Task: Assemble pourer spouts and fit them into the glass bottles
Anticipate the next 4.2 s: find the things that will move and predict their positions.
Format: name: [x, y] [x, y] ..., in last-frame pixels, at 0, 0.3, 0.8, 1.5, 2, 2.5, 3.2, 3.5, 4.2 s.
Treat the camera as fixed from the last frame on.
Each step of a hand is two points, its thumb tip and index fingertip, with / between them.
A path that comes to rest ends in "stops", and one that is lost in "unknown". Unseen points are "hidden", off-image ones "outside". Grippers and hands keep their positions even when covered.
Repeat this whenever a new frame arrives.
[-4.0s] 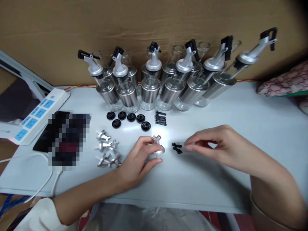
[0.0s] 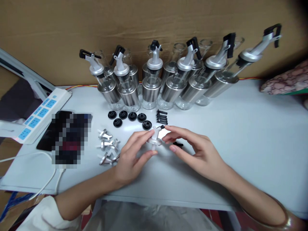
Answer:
silver pourer spout: [156, 137] [158, 139] [158, 139] [167, 145] [173, 141] [168, 141] [165, 146] [165, 147] [163, 149]
small black spout tip: [162, 127] [164, 131] [165, 130] [172, 130] [177, 129] hidden hidden hidden hidden
black ribbed stopper: [118, 123] [118, 123] [118, 123] [119, 123] [147, 134] [155, 143] [154, 147] stops
left hand: [156, 152]/[158, 131] [158, 157]/[160, 132] [158, 155]/[162, 133] [119, 123]/[117, 118] [143, 138]/[144, 130] [154, 150]/[154, 140] [156, 155]/[155, 149] [156, 154]/[156, 148] [158, 156]/[155, 146]
right hand: [171, 146]/[162, 128] [173, 143]/[162, 131] [173, 141]/[162, 133] [175, 139]/[174, 137] [177, 133]/[180, 134] [174, 142]/[179, 135] [169, 147]/[164, 143] [169, 149]/[163, 145] [164, 151]/[159, 147]

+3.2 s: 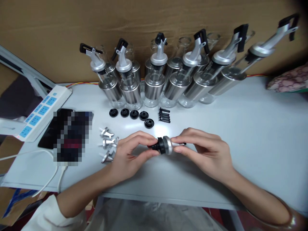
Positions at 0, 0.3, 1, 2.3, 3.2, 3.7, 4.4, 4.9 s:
silver pourer spout: [169, 145] [168, 146] [167, 148] [166, 160] [166, 163] [167, 168] [168, 169] [167, 165]
small black spout tip: hidden hidden hidden [170, 174] [174, 180] [173, 188] [176, 190] [172, 181]
black ribbed stopper: [159, 146] [159, 146] [160, 147] [165, 149] [165, 152] [167, 158] [168, 159] [167, 155]
left hand: [160, 153]/[158, 148] [159, 153]/[159, 147] [161, 155]/[159, 145] [166, 162]/[167, 144] [170, 170]/[159, 152] [169, 173]/[161, 157] [169, 177]/[161, 160] [167, 167]/[161, 156]
right hand: [173, 146]/[168, 142] [173, 148]/[167, 144] [168, 150]/[163, 145] [171, 157]/[165, 146] [171, 166]/[162, 152] [171, 169]/[166, 158] [175, 172]/[165, 160] [171, 166]/[163, 152]

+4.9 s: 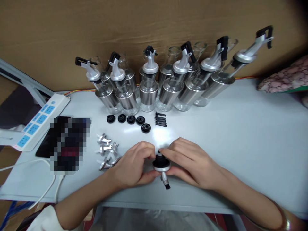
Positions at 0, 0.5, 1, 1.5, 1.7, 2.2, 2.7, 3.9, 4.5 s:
silver pourer spout: [162, 171] [162, 167] [163, 166] [161, 166] [160, 165] [160, 164] [163, 166] [162, 151] [163, 153]
small black spout tip: [167, 187] [167, 178] [166, 181] [163, 172] [162, 172] [161, 171] [164, 182] [166, 142] [162, 141]
black ribbed stopper: [161, 161] [161, 158] [161, 157] [160, 158] [159, 157] [160, 156] [162, 156] [157, 156] [159, 160]
left hand: [162, 173]/[156, 161] [161, 169]/[158, 156] [162, 169]/[158, 158] [158, 165]/[156, 158] [158, 166]/[156, 157] [157, 163]/[159, 156] [161, 167]/[161, 157] [160, 164]/[161, 156] [161, 164]/[165, 156]
right hand: [166, 172]/[159, 157] [166, 167]/[158, 153] [165, 167]/[162, 158] [165, 166]/[158, 153] [164, 166]/[158, 153] [164, 165]/[158, 153] [165, 167]/[163, 159] [170, 146]/[166, 146] [164, 148]/[162, 136]

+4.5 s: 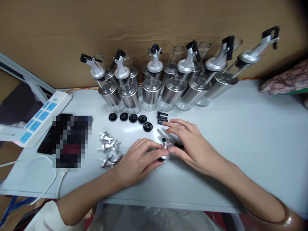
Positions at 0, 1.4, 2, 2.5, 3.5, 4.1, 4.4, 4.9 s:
silver pourer spout: [165, 151] [159, 149] [160, 151] [164, 162] [165, 156] [164, 155] [163, 156] [161, 156]
small black spout tip: [164, 140] [154, 137] [155, 138] [162, 148] [161, 145] [160, 143] [159, 144] [156, 143]
black ribbed stopper: [161, 158] [159, 158] [159, 160] [161, 172] [162, 169] [161, 167] stops
black spout lever: [163, 124] [180, 122] [175, 125] [155, 137] [164, 141] [166, 142] [165, 144] [163, 143]
left hand: [163, 162]/[167, 155] [165, 165]/[160, 151] [164, 166]/[166, 154] [169, 177]/[167, 164] [168, 173]/[169, 160] [166, 174]/[168, 156] [168, 179]/[168, 158] [165, 173]/[166, 158]
right hand: [166, 147]/[164, 134] [180, 128]/[180, 131] [182, 129]/[182, 132] [167, 146]/[160, 142] [177, 147]/[166, 143] [175, 151]/[168, 147] [169, 158]/[166, 147] [166, 165]/[164, 150]

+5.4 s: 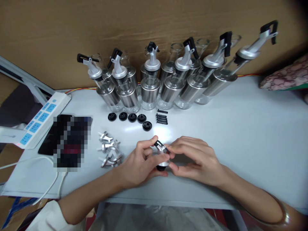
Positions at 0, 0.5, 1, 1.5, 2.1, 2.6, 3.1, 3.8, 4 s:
black ribbed stopper: [161, 168] [161, 164] [165, 163] stops
left hand: [166, 168]/[167, 157] [165, 169]/[167, 154] [164, 168]/[166, 149] [161, 164]/[159, 144] [160, 165]/[156, 156] [159, 164]/[154, 151] [159, 158]/[158, 154] [160, 160]/[162, 148] [161, 162]/[164, 148]
right hand: [167, 159]/[166, 153] [169, 158]/[172, 162] [169, 155]/[166, 157] [169, 153]/[164, 153] [169, 155]/[163, 154] [170, 161]/[163, 155] [166, 161]/[165, 155] [161, 168]/[165, 155] [163, 167]/[166, 158]

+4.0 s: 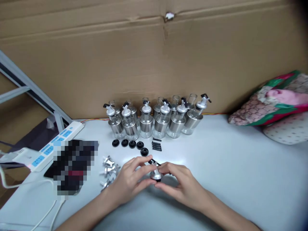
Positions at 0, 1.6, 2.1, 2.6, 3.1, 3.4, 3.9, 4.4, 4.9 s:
silver pourer spout: [155, 173] [169, 159] [168, 159] [170, 159] [177, 151] [178, 150] [174, 156] [172, 159] [174, 164]
black ribbed stopper: [158, 180] hidden hidden hidden [173, 156] [173, 153] [170, 159] [170, 165] [171, 171]
black spout lever: [154, 162] [167, 152] [166, 154] [170, 152] [187, 142] [190, 142] [186, 147] [177, 145] [178, 152]
glass bottle with steel sleeve: [116, 112] [104, 121] [117, 123] [111, 120] [148, 177] [161, 192] stops
steel-sleeved glass bottle with pourer: [116, 126] [116, 126] [115, 109] [118, 116] stops
left hand: [154, 179]/[156, 167] [97, 105]/[97, 105] [118, 113]/[113, 111] [107, 110]/[103, 108] [159, 153]/[156, 148] [179, 175]/[168, 149] [176, 177]/[167, 146] [174, 181]/[171, 155] [174, 181]/[171, 163]
right hand: [156, 184]/[159, 177] [174, 165]/[165, 166] [174, 166]/[164, 166] [176, 165]/[165, 163] [177, 170]/[181, 149] [177, 175]/[185, 150] [173, 174]/[178, 154] [174, 174]/[169, 158] [175, 174]/[171, 165]

